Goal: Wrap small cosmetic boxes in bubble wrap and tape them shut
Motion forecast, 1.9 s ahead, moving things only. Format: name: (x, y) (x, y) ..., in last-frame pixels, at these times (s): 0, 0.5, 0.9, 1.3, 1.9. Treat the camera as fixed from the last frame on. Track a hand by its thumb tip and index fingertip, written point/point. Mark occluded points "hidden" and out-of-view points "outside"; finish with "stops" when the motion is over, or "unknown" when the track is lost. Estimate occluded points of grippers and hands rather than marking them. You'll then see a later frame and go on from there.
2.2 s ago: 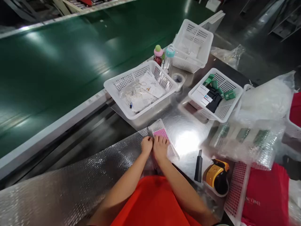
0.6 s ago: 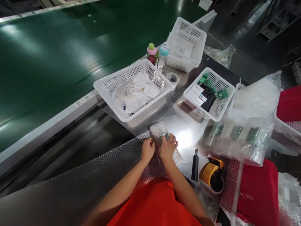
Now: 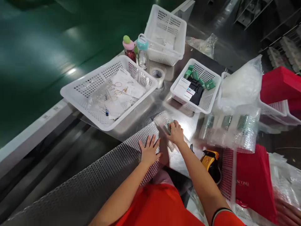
small box rolled in bubble wrap: (170, 129) (172, 130) (178, 133) (184, 137) (184, 137)
long bubble wrap sheet: (94, 185) (99, 181) (123, 167) (130, 165) (141, 161)
black utility knife: (191, 149) (191, 149) (191, 149) (189, 158) (205, 161)
left hand: (160, 152)/(160, 139) (161, 151)/(160, 137) (171, 164)/(172, 153) unknown
right hand: (168, 135)/(169, 128) (168, 136)/(168, 128) (172, 139)/(174, 131) (190, 166)/(190, 159) (203, 166)/(202, 156)

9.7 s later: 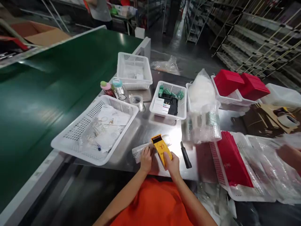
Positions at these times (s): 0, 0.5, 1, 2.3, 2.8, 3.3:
small box rolled in bubble wrap: (148, 149) (151, 146) (153, 146) (153, 146) (153, 146) (154, 142)
yellow tape dispenser: (162, 151) (159, 151) (163, 164) hidden (164, 168) (163, 166)
left hand: (152, 153)/(154, 149) (146, 152)/(148, 143) (149, 151)/(148, 143) (147, 155)/(151, 144) (153, 152)/(157, 141) (156, 150)/(153, 136)
right hand: (165, 151)/(165, 158) (162, 153)/(163, 158) (166, 166)/(166, 171) unknown

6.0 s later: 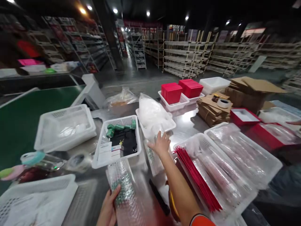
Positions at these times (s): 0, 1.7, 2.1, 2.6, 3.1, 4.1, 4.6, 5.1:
small box rolled in bubble wrap: (123, 193) hidden (105, 209) (103, 209) (100, 211) hidden hidden hidden
bubble-wrapped green box: hidden (121, 195) (125, 194) (121, 199) (116, 202) hidden hidden hidden
bubble-wrapped green box: hidden (158, 150) (159, 147) (135, 180) (131, 181) (134, 186) stops
right hand: (150, 144)/(161, 131) (125, 186)/(132, 170) (154, 147)/(161, 136) (134, 187)/(140, 169) (127, 188)/(134, 172) (146, 159)/(156, 145) (146, 157)/(155, 146) (142, 156)/(154, 146)

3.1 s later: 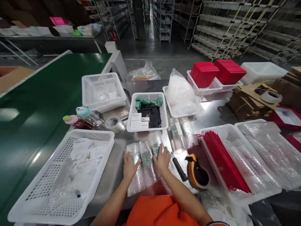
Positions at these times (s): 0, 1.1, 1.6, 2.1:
right hand: (156, 155)/(162, 144) (172, 136)/(181, 127) (171, 135)/(179, 128) (169, 133)/(179, 127)

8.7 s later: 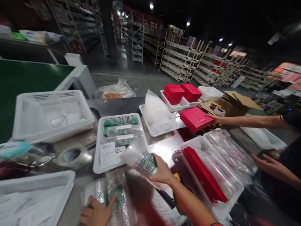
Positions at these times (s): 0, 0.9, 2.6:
small box rolled in bubble wrap: hidden (86, 211) (127, 171)
bubble-wrapped green box: (143, 161) (128, 130) (129, 131)
right hand: (149, 177)/(150, 154) (129, 148)/(127, 134) (134, 121)/(134, 112)

